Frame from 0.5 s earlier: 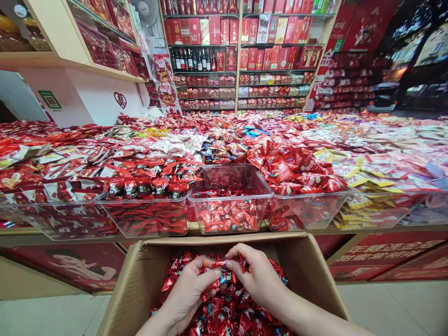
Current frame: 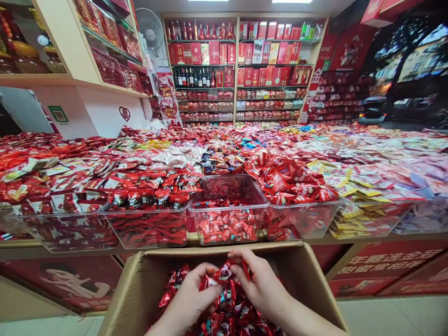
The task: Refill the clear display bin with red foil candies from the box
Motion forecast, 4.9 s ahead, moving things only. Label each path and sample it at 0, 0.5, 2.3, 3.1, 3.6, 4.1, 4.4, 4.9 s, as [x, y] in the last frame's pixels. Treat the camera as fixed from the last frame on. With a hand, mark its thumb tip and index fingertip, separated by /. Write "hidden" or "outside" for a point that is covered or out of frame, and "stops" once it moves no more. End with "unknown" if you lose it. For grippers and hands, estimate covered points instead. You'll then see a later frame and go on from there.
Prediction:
red foil candy: [226, 271] [233, 289] hidden hidden hidden hidden hidden hidden
red foil candy: hidden hidden hidden hidden hidden [203, 284] [212, 279] [230, 270]
left hand: [222, 290]/[219, 278] [226, 308]/[232, 302] [220, 305]/[227, 295] [215, 306]/[224, 295] [213, 307]/[223, 294] [212, 290]/[214, 271] [212, 283]/[211, 266] [216, 276]/[218, 266]
right hand: [236, 269]/[228, 262] [229, 291]/[220, 285] unknown

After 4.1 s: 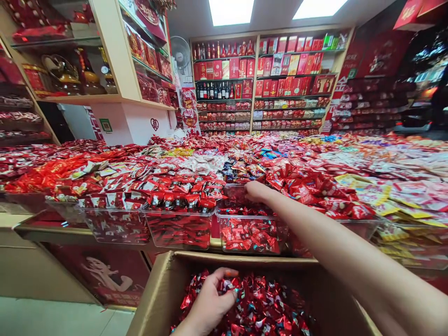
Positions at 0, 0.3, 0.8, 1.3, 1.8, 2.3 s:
red foil candy: [227, 285] [239, 280] [257, 274] [250, 290] [247, 202] hidden
red foil candy: hidden hidden hidden hidden [236, 299] [233, 313]
left hand: [237, 292]/[238, 274] [240, 284]/[237, 267] [243, 278]/[244, 270] [243, 279]/[241, 293] [240, 274]/[243, 283] [245, 289]/[243, 296]
right hand: [244, 194]/[246, 194] [243, 251]/[238, 253] [258, 282]/[258, 267] [257, 303]/[254, 288] [251, 214]/[249, 208] unknown

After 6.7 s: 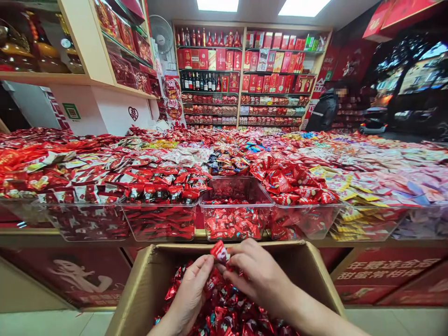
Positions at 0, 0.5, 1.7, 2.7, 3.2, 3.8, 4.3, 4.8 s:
red foil candy: hidden hidden [229, 282] [228, 188] hidden hidden hidden hidden
left hand: [215, 259]/[222, 257] [215, 268]/[218, 263] [223, 274]/[231, 270] [228, 333]/[235, 315] [232, 329]/[234, 318] outside/[235, 316] [236, 333]/[236, 334] [224, 325]/[230, 326]
right hand: [232, 271]/[230, 266] [219, 204]/[222, 199] [236, 283]/[228, 289] [234, 187]/[229, 188] [230, 204]/[230, 203] [232, 206]/[230, 205] [224, 186]/[224, 188] [241, 311]/[231, 307]

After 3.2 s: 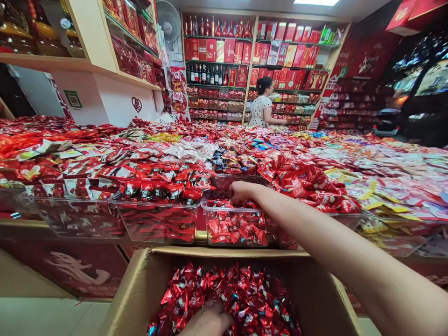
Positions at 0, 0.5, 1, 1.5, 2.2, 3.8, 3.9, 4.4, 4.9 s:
red foil candy: hidden hidden hidden hidden [221, 308] [226, 276] [231, 275] [234, 192] hidden
left hand: outside/[235, 331] outside/[236, 330] outside outside [219, 294]/[223, 290] [223, 275]/[222, 275] [218, 269]/[221, 270] [228, 289]/[227, 283] [229, 302]/[233, 286]
right hand: [235, 205]/[234, 204] [237, 207]/[234, 206] [229, 185]/[228, 187] [243, 323]/[232, 318] [240, 331]/[227, 310] [231, 290]/[229, 278] [239, 280]/[230, 269] [235, 197]/[237, 198] [244, 211]/[242, 209]

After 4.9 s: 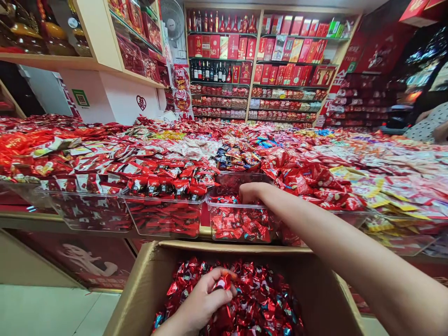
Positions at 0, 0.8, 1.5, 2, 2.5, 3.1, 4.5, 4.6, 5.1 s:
red foil candy: [223, 283] [225, 282] [231, 277] [253, 193] hidden hidden hidden hidden hidden
red foil candy: hidden [228, 312] [224, 305] [223, 311] [223, 313] [225, 306] [238, 273] [237, 276] [251, 205]
left hand: [232, 294]/[236, 279] [235, 279]/[236, 258] [236, 278]/[245, 275] [231, 284]/[236, 273] [231, 292]/[233, 284] [230, 284]/[234, 276] [236, 286]/[232, 260] [238, 287]/[235, 264] [234, 283]/[235, 278]
right hand: [246, 207]/[245, 206] [239, 275]/[231, 273] [243, 289]/[232, 286] [256, 205]/[246, 185] [250, 202]/[245, 206] [248, 194]/[243, 195] [245, 279]/[242, 262] [245, 278]/[241, 263] [260, 207]/[255, 201]

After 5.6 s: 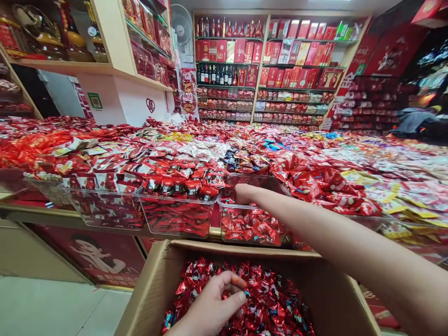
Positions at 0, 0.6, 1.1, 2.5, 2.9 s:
left hand: [246, 297]/[246, 289] [249, 302]/[249, 295] [249, 305]/[250, 299] [246, 305]/[246, 300] [244, 304]/[245, 299]
right hand: [233, 204]/[233, 203] [236, 232]/[229, 228] [235, 233]/[227, 233] [233, 222]/[229, 219] [239, 234]/[233, 229]

